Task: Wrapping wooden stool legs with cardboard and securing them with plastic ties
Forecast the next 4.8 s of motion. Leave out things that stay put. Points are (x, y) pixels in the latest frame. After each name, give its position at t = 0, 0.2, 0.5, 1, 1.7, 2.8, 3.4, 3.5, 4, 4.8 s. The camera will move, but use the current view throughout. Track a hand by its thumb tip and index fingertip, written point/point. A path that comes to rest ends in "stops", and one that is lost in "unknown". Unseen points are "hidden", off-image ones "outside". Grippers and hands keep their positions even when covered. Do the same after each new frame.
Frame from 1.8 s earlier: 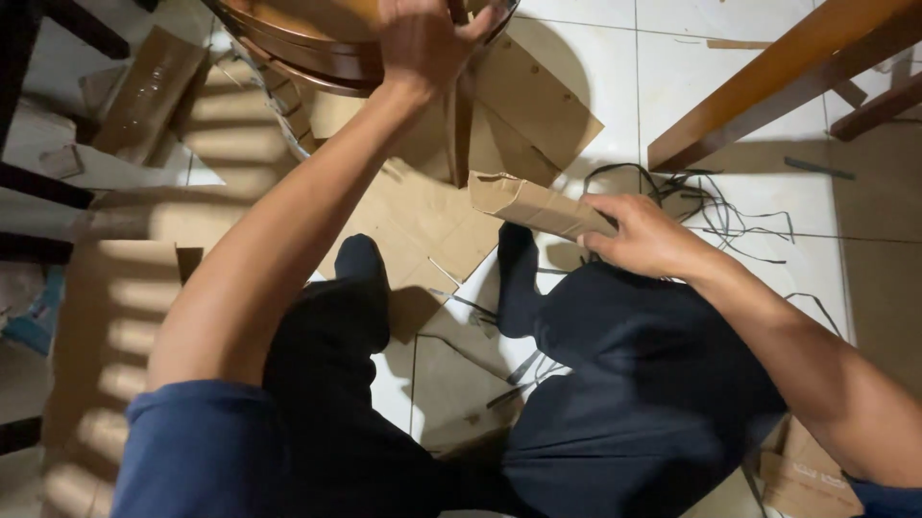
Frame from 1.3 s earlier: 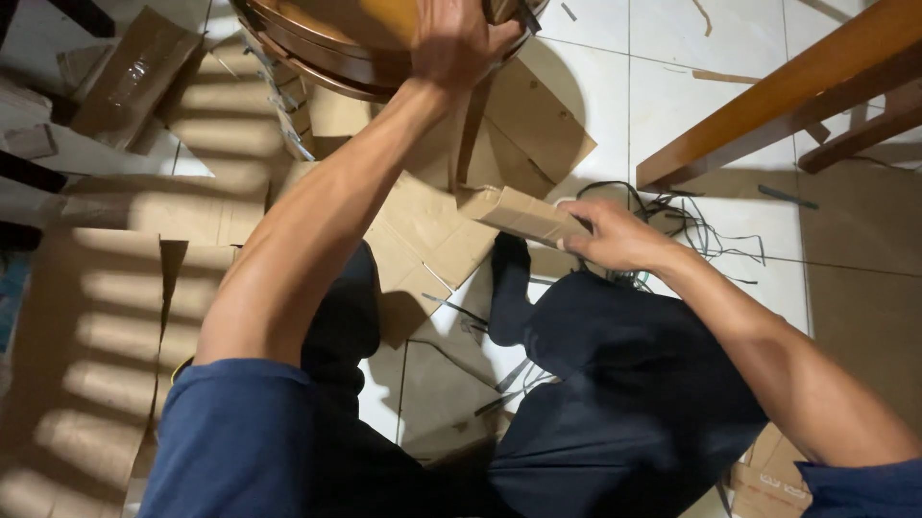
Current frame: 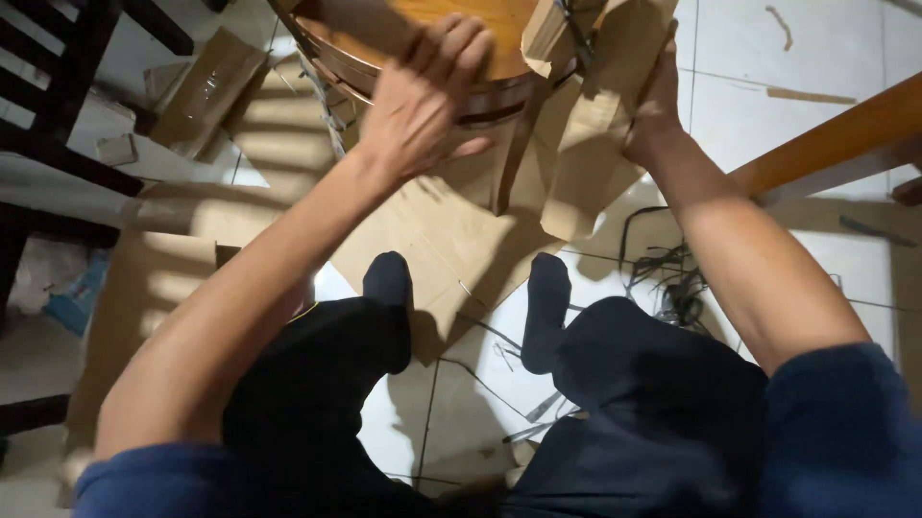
folded cardboard sleeve: (605, 115) (599, 114) (592, 111) (558, 161) (490, 227) (459, 201) (468, 200) stops
round-seat wooden chair: (439, 40) (448, 44) (433, 43) (430, 24) (413, 33) stops
left hand: (500, 108)/(489, 24) (450, 125)/(440, 38) (445, 118)/(433, 41) (363, 99)/(369, 43) (474, 233)/(458, 207) (441, 202)/(429, 197) (457, 209)/(448, 206) (456, 209)/(447, 207) (462, 209)/(446, 212) (470, 203)/(449, 207)
right hand: (687, 40)/(627, 44) (667, 36)/(612, 43) (643, 39)/(595, 47) (611, 101)/(569, 96) (515, 172)/(523, 183) (471, 198)/(479, 179) (435, 191)/(468, 171) (431, 191)/(465, 170) (442, 189)/(462, 161) (444, 172)/(458, 166)

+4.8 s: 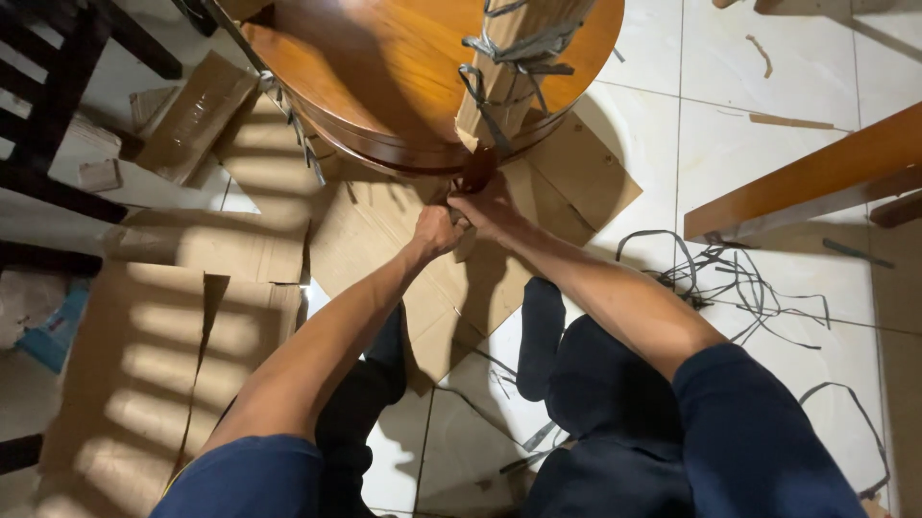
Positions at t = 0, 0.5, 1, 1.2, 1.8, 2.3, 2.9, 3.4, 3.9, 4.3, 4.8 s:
folded cardboard sleeve: (467, 216) (468, 217) (469, 199) (465, 207) (470, 222) (462, 224) (463, 219) (465, 224) (461, 209) (444, 214) (446, 213)
left hand: (469, 223)/(449, 227) (473, 217)/(453, 220) (473, 221)/(455, 214) (466, 311)/(451, 289) (483, 378)/(465, 358) (501, 383)/(490, 361) (500, 357)/(483, 337) (483, 243)/(437, 227) (466, 239)/(455, 233) (460, 226)/(441, 215) (446, 204)/(443, 205)
right hand: (446, 194)/(458, 188) (444, 184)/(461, 179) (443, 158)/(479, 142) (437, 157)/(475, 139) (454, 175)/(459, 161) (451, 188)/(461, 173) (446, 191)/(456, 175) (448, 190)/(461, 182) (451, 189)/(467, 174) (430, 180)/(444, 169) (441, 199)/(450, 164)

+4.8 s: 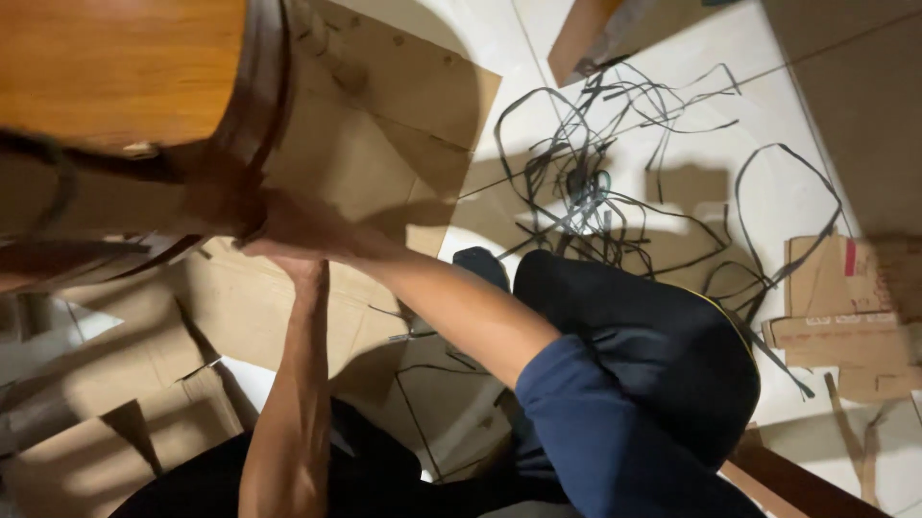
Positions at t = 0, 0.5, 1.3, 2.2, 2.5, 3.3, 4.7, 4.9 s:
folded cardboard sleeve: (281, 235) (297, 247) (295, 233) (285, 203) (281, 222) (289, 214) (274, 238) (278, 240)
dark plastic tie: hidden (639, 106) (658, 150) (299, 168) (338, 179) (269, 219) (270, 222) (271, 234)
left hand: (284, 218)/(282, 220) (301, 229)/(288, 226) (304, 207)/(276, 208) (322, 207)/(305, 201) (317, 206)/(292, 201) (308, 217)/(321, 209) (258, 226)/(257, 222) (267, 232)/(262, 226)
right hand: (249, 237)/(239, 186) (631, 76)/(622, 80) (651, 176)/(664, 174) (314, 170)/(308, 170) (330, 174)/(329, 161) (261, 241)/(282, 208) (314, 191)/(320, 179) (323, 207)/(316, 207)

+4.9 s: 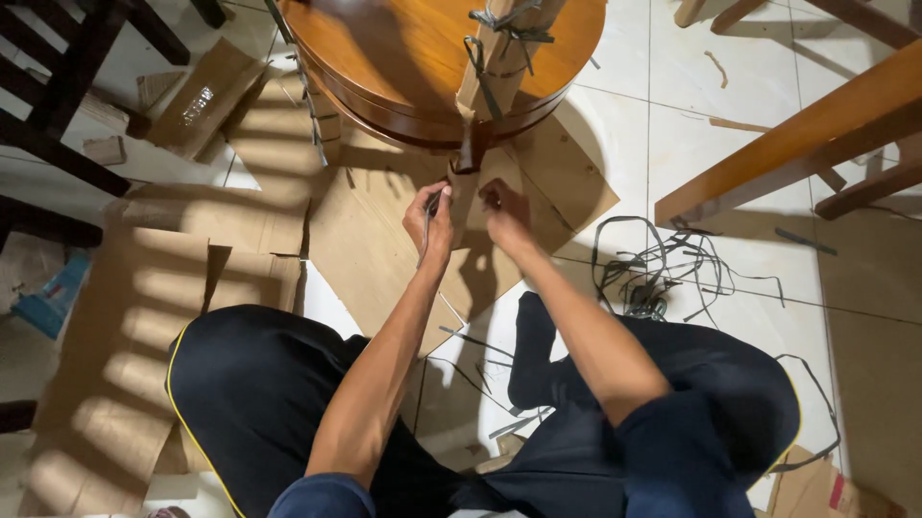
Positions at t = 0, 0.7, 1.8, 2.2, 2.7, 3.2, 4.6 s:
dark plastic tie: (444, 196) (467, 207) (462, 209) (460, 213) (469, 199) (460, 203) (454, 222)
left hand: (448, 192)/(447, 186) (459, 212)/(461, 205) (460, 210)/(469, 220) (463, 203)/(469, 208) (468, 220)/(469, 216) (458, 217)/(461, 216) (449, 236)/(450, 232)
right hand: (485, 200)/(482, 197) (480, 213)/(474, 215) (471, 214)/(472, 210) (465, 227)/(465, 225) (480, 209)/(482, 213) (474, 210)/(467, 208) (468, 220)/(463, 226)

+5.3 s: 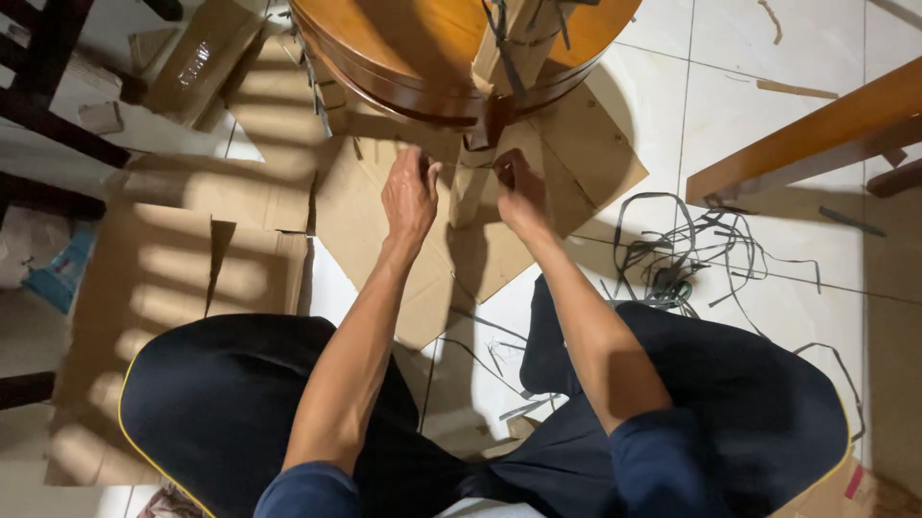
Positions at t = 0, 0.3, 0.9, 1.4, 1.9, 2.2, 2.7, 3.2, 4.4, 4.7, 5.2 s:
folded cardboard sleeve: (471, 180) (471, 180) (471, 180) (471, 180) (471, 180) (471, 180) (474, 162) (470, 165) (460, 162) stops
left hand: (438, 164)/(428, 165) (468, 176)/(453, 164) (453, 167)/(450, 173) (465, 168)/(454, 155) (456, 159)/(451, 159) (450, 157)/(442, 156) (474, 180)/(455, 160) (468, 187)/(457, 188) (454, 164)/(453, 171) (454, 174)/(458, 169) (447, 163)/(449, 158)
right hand: (496, 172)/(495, 167) (498, 166)/(499, 163) (494, 176)/(496, 176) (482, 174)/(478, 169) (481, 179)/(470, 175) (491, 171)/(489, 169) (489, 172)/(499, 153) (455, 172)/(498, 149) (453, 168)/(487, 146) (452, 160)/(486, 144) (455, 159)/(477, 151)

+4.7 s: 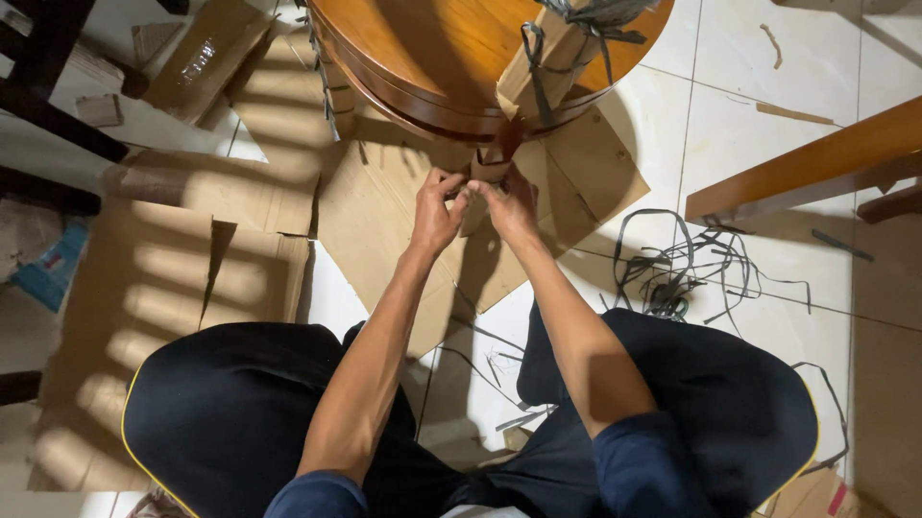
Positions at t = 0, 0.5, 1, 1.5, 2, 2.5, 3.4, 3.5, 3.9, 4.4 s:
left hand: (465, 193)/(469, 188) (458, 182)/(461, 177) (430, 171)/(434, 170) (432, 170)/(436, 169) (428, 162)/(432, 157) (467, 172)/(463, 177) (472, 182)/(475, 182) stops
right hand: (464, 179)/(497, 164) (468, 179)/(488, 171) (516, 189)/(506, 195) (515, 178)/(506, 181) (535, 175)/(517, 188) (526, 173)/(511, 179) (480, 193)/(480, 197) (477, 190)/(476, 199) (478, 194)/(474, 197) (487, 191)/(481, 188)

